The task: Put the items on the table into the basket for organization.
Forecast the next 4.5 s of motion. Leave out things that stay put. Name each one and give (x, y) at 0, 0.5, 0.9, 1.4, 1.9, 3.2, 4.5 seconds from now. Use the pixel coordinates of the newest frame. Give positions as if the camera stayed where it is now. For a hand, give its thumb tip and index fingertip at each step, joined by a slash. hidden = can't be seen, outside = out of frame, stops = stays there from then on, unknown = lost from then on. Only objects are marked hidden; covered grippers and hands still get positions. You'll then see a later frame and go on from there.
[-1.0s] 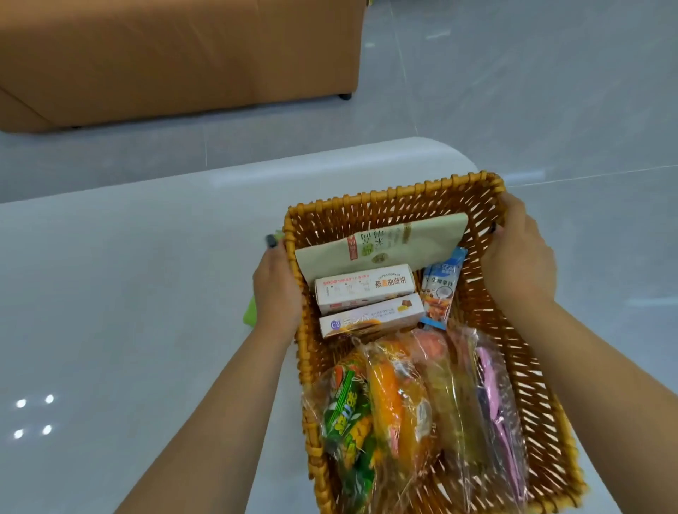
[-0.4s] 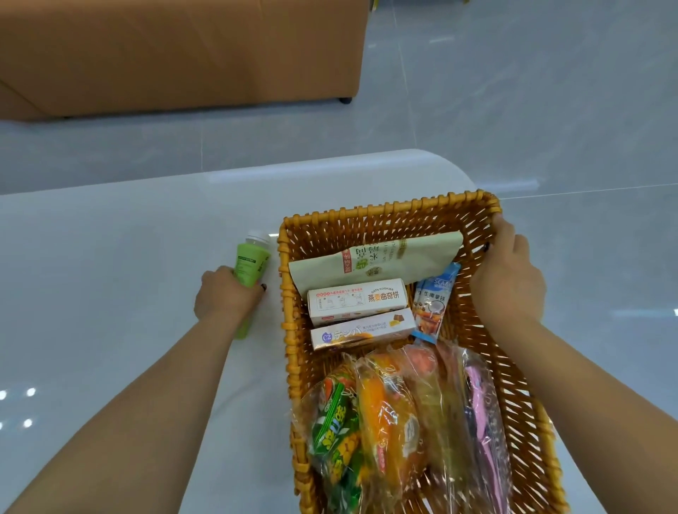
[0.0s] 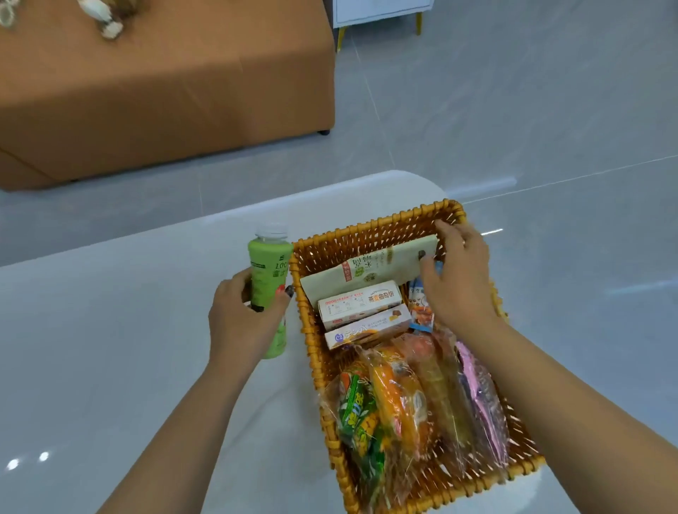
green juice bottle with white cap: (270, 294) (375, 278) (511, 249) (497, 123) (385, 152) (388, 186) (387, 195)
wicker basket: (408, 358) (408, 358) (408, 358) (408, 358) (394, 340) (395, 330) (413, 348)
left hand: (285, 287)/(264, 270) (378, 301)/(365, 258) (516, 261)/(492, 225) (465, 240)/(404, 211) (386, 201)/(351, 194) (383, 203)/(357, 210) (324, 375)/(288, 360)
right hand: (427, 251)/(442, 218) (409, 241)/(402, 215) (528, 189)/(509, 179) (546, 63)/(535, 69) (381, 144)/(368, 125) (389, 187)/(379, 164) (501, 330)/(493, 321)

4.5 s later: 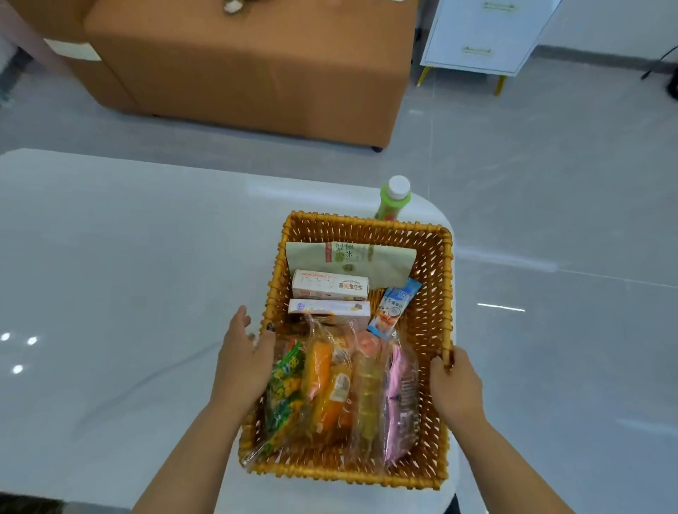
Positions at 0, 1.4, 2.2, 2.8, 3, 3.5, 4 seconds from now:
wicker basket: (358, 341) (386, 367) stops
small blue snack packet: (393, 308) (393, 308) (393, 308) (393, 308) (393, 308) (417, 318) (414, 320)
green and yellow snack bag: (282, 392) (312, 403) (325, 386) (314, 408) stops
pink snack in clear bag: (399, 401) (430, 395) (434, 397) (432, 453) stops
white biscuit box with orange lettering: (331, 285) (331, 285) (331, 285) (345, 308) (344, 299) (359, 305) (359, 305)
pale green flat pouch: (351, 260) (351, 260) (351, 260) (386, 275) (392, 277) (387, 279) (386, 279)
left hand: (270, 325)/(248, 303) (357, 432)/(363, 430) (335, 407)/(312, 366) (330, 276)/(343, 248) (331, 262)/(341, 259) (333, 267)/(340, 262) (334, 273)/(338, 250)
right hand: (441, 354)/(439, 346) (413, 463)/(411, 449) (431, 446)/(442, 401) (359, 336)/(358, 288) (355, 327)/(357, 286) (417, 329)/(424, 332) (410, 325)/(422, 327)

